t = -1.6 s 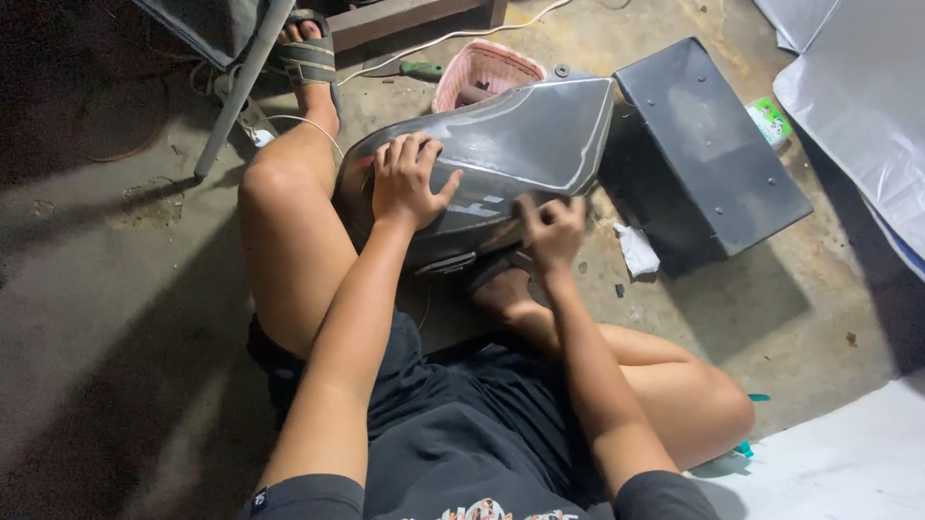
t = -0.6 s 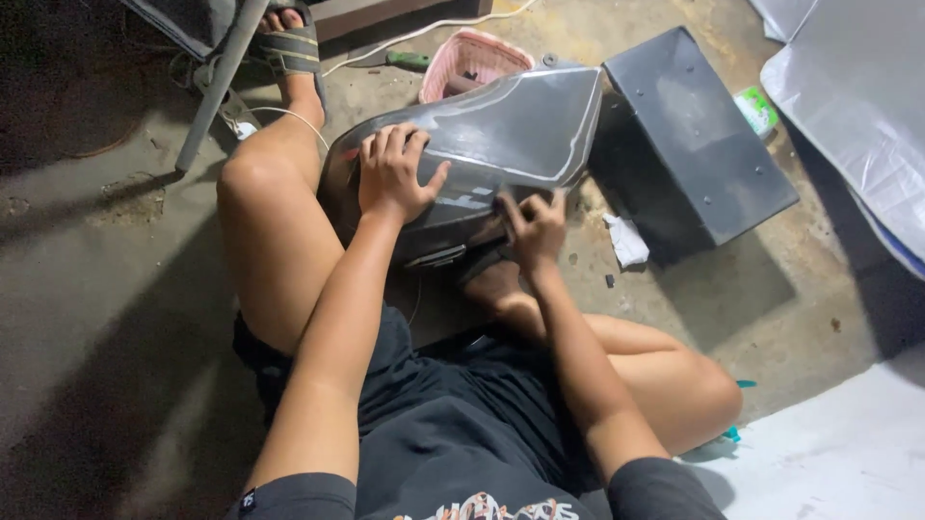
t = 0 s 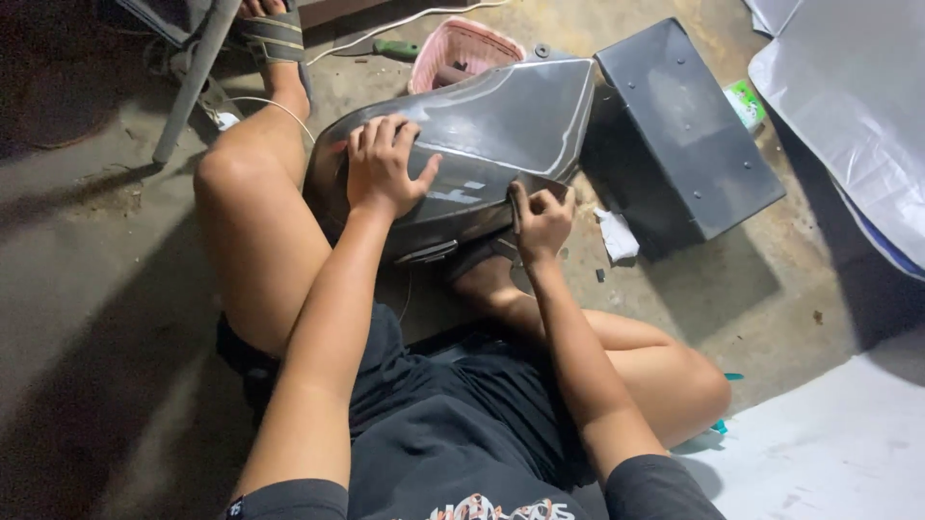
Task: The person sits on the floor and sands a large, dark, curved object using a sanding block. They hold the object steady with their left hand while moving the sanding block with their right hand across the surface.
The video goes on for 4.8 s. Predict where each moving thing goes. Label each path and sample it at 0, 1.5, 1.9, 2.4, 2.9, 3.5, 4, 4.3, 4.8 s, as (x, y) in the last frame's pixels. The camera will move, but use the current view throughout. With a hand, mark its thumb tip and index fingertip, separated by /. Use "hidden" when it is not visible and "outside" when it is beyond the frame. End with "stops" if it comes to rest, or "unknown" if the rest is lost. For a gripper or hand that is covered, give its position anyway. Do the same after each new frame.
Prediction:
brown sanding block: (538, 189) (521, 190) (522, 179) (501, 191) (545, 168) (542, 175) (502, 194) (514, 193) (520, 184)
right hand: (524, 178)/(534, 203) (504, 176)/(525, 202) (500, 175)/(519, 198) (490, 182)/(505, 202) (517, 165)/(531, 197) (516, 170)/(527, 201) (487, 187)/(505, 211) (497, 181)/(515, 210) (500, 186)/(516, 203)

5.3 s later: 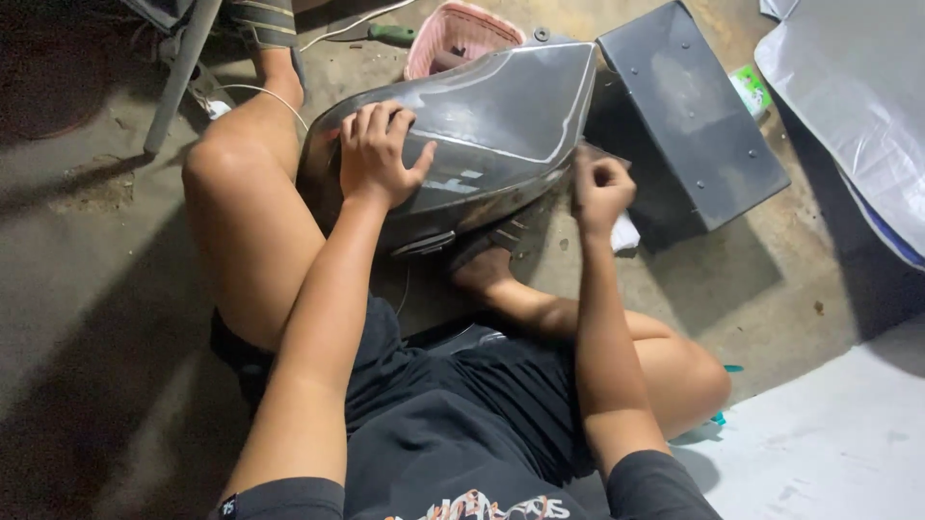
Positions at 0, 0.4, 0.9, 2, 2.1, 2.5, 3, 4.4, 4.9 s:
brown sanding block: (597, 160) (557, 184) (586, 182) (510, 195) (506, 199) (497, 181) (495, 192) (550, 164) (526, 166)
right hand: (576, 152)/(579, 180) (558, 158)/(557, 167) (569, 153)/(556, 164) (485, 199)/(508, 176) (464, 216)/(508, 176) (465, 190)/(502, 154) (448, 211)/(496, 161) (506, 169)/(539, 150) (507, 186)/(513, 205)

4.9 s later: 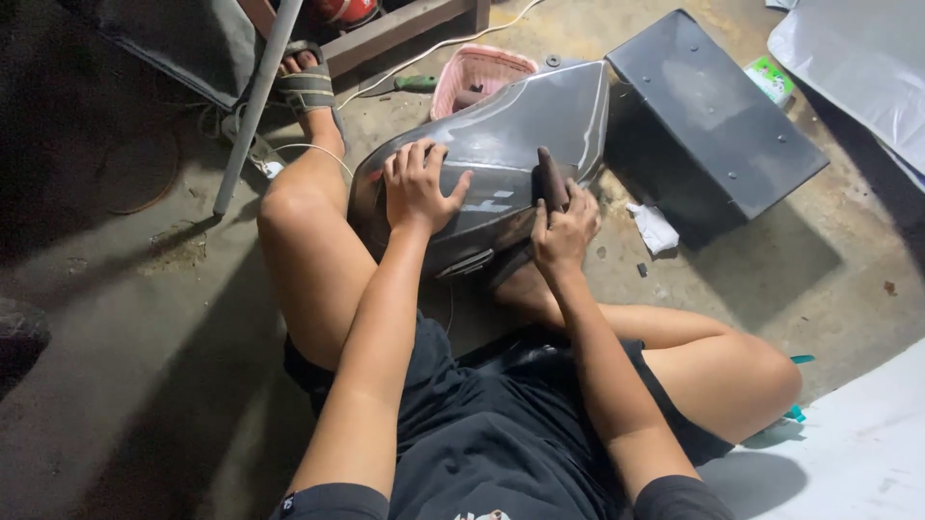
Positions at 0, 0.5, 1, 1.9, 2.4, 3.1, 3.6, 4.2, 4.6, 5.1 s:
brown sanding block: (552, 181) (547, 178) (545, 176) (553, 183) (538, 195) (565, 177) (553, 178) (523, 204) (521, 198) (570, 166)
right hand: (536, 202)/(544, 219) (530, 202)/(548, 173) (523, 200)/(542, 174) (526, 209)/(532, 194) (524, 208)/(527, 185) (547, 191)/(559, 176) (530, 208)/(538, 197) (509, 215)/(539, 188) (510, 214)/(529, 185) (541, 192)/(544, 199)

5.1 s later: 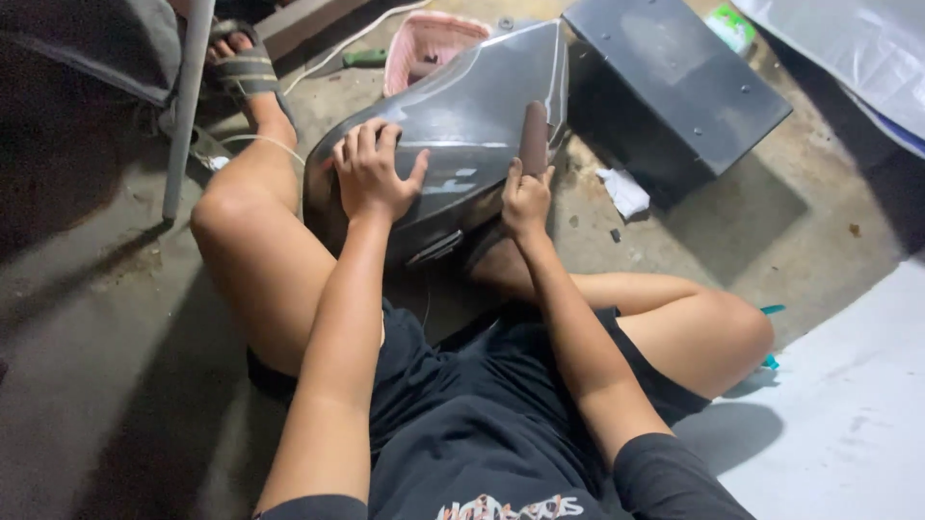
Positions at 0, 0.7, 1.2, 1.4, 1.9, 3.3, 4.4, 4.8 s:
brown sanding block: (533, 139) (542, 139) (514, 161) (518, 154) (569, 156) (529, 147) (526, 146) (504, 185)
right hand: (506, 169)/(511, 176) (515, 164)/(516, 179) (497, 180)/(515, 157) (501, 178)/(499, 200) (566, 167)/(553, 208) (497, 173)/(528, 135) (489, 175)/(529, 137) (463, 209)/(510, 157)

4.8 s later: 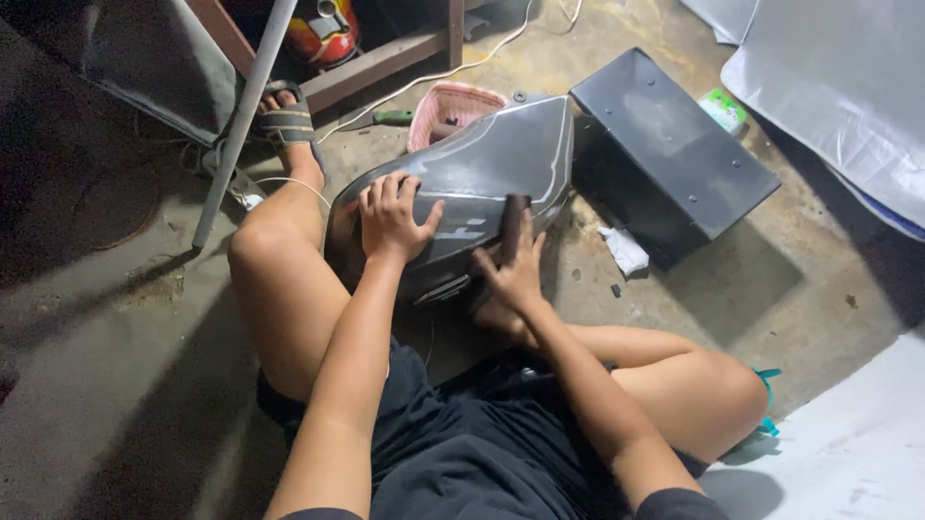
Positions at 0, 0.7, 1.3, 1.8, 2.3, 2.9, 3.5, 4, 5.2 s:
brown sanding block: (513, 227) (516, 225) (546, 197) (526, 217) (541, 186) (515, 211) (496, 235) (513, 203) (482, 245)
right hand: (474, 246)/(520, 202) (471, 242)/(524, 193) (497, 222)/(540, 190) (481, 240)/(529, 201) (495, 214)/(539, 180) (474, 237)/(516, 198) (455, 262)/(498, 214) (465, 235)/(510, 192) (454, 267)/(490, 219)

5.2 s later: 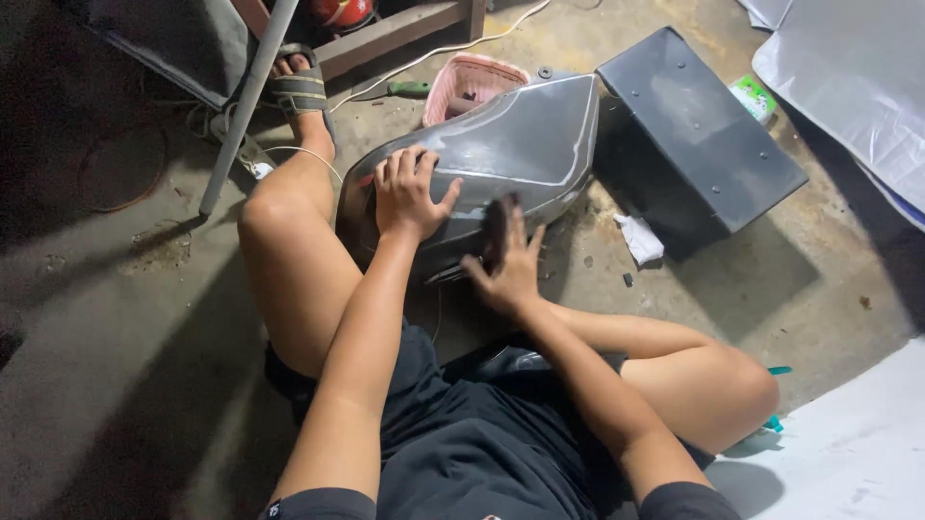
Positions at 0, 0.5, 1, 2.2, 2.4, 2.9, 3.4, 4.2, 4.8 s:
brown sanding block: (497, 231) (499, 213) (523, 201) (504, 224) (527, 200) (504, 224) (541, 188) (532, 206) (529, 201)
right hand: (467, 253)/(507, 204) (465, 243)/(501, 194) (478, 227)/(518, 185) (475, 246)/(509, 201) (491, 222)/(528, 185) (473, 247)/(509, 202) (497, 214)/(540, 179) (486, 229)/(531, 189) (489, 226)/(531, 186)

